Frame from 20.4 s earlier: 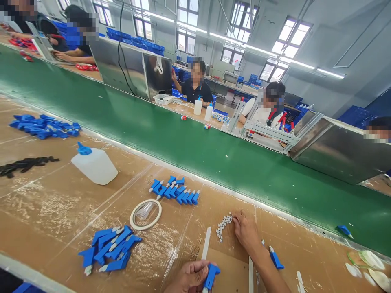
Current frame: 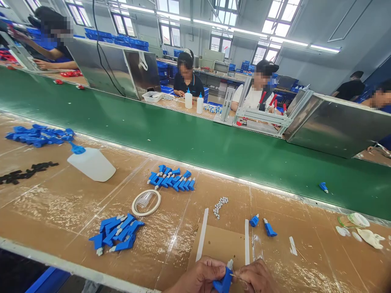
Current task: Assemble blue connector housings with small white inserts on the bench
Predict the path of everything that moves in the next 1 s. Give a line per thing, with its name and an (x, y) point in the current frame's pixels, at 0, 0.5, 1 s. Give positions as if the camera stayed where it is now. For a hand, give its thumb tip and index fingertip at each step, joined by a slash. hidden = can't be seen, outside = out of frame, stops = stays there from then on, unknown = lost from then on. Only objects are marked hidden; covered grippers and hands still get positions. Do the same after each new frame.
blue connector housing with white tip: (226, 280) (221, 279) (202, 257)
left hand: (227, 267)/(230, 284) (221, 267)/(229, 281) (204, 247)/(209, 254)

